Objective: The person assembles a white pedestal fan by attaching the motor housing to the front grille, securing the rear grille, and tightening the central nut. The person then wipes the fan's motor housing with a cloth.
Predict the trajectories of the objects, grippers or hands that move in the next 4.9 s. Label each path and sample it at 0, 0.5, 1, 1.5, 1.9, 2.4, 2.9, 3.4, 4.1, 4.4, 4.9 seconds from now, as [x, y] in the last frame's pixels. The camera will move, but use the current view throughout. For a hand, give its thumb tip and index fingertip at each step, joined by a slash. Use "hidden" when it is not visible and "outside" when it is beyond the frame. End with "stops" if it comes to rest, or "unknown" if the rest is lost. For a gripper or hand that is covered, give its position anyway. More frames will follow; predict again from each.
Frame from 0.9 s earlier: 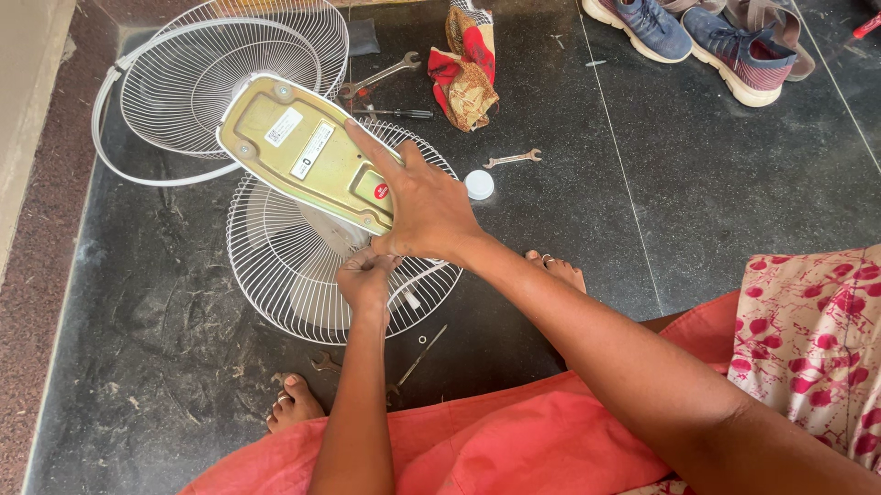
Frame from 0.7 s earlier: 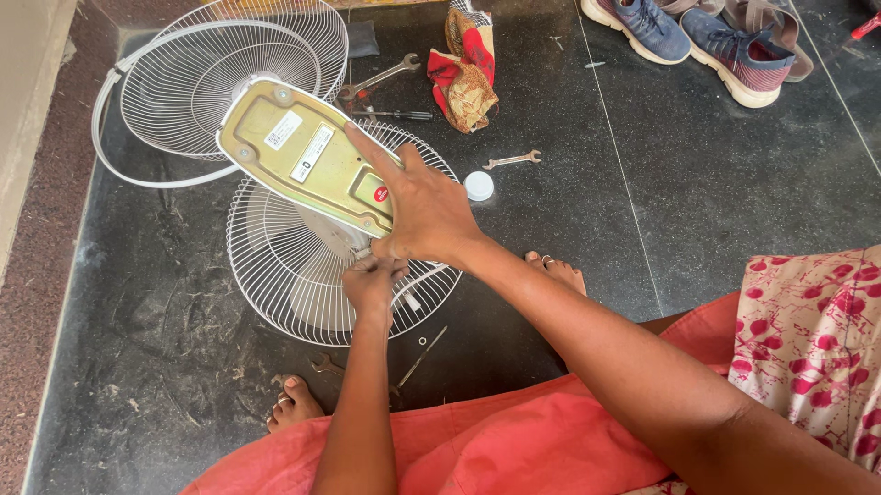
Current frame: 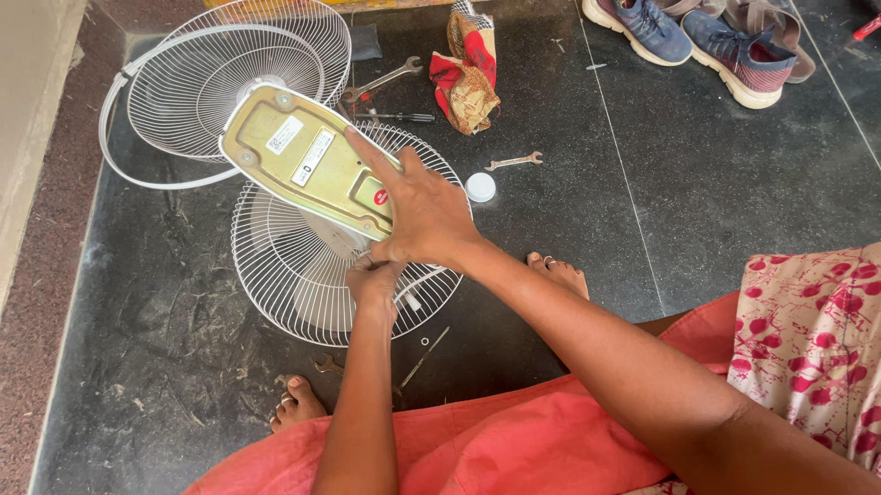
white fan with base, motor housing and attached grille: [340, 212] [340, 212] [338, 212] [339, 211] [337, 213] [330, 216] [339, 202] [367, 207] [375, 217] stops
left hand: [405, 254]/[396, 249] [395, 255]/[393, 246] [391, 254]/[389, 248] [401, 254]/[398, 254] [403, 249]/[397, 248] [355, 273]/[367, 258] [336, 250]/[299, 241] [369, 232]/[313, 222] [361, 244]/[324, 235] [361, 250]/[335, 239] [371, 260]/[373, 247]
right hand: [383, 264]/[350, 131] [385, 265]/[350, 133] [384, 263]/[349, 131] [386, 264]/[349, 131] [383, 264]/[347, 132] [382, 260]/[352, 131] [404, 233]/[383, 108] [460, 249]/[483, 143] [480, 265]/[489, 234] [476, 260]/[489, 240] [472, 277]/[472, 280]

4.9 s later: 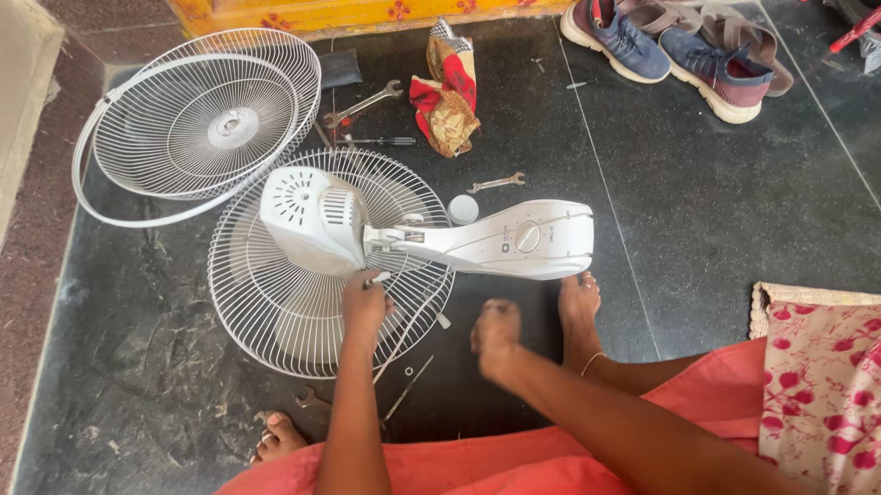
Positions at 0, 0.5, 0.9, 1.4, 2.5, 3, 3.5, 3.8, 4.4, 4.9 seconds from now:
white fan with base, motor housing and attached grille: [374, 242] [369, 258] [375, 262] [380, 250] [369, 241] [378, 260] [383, 267] [376, 269] [391, 259] [391, 242]
red and beige patterned cloth: [446, 99] [446, 99] [446, 99] [446, 99] [434, 94] [258, 154] [294, 203] [362, 17] [362, 170] [406, 179]
left hand: [377, 287]/[378, 272] [374, 277]/[375, 273] [349, 263]/[344, 255] [353, 226]/[288, 192] [351, 216]/[323, 177] [351, 236]/[291, 208] [357, 245]/[309, 220] [345, 255]/[294, 231] [360, 267]/[319, 197] [367, 261]/[325, 194]
right hand: [481, 301]/[480, 304] [379, 301]/[379, 268] [410, 215]/[406, 202] [557, 227]/[559, 220] [463, 135]/[476, 118] [321, 225]/[295, 176] [384, 279]/[357, 220] [470, 8]/[466, 1] [337, 193]/[336, 193] [388, 238]/[396, 243]

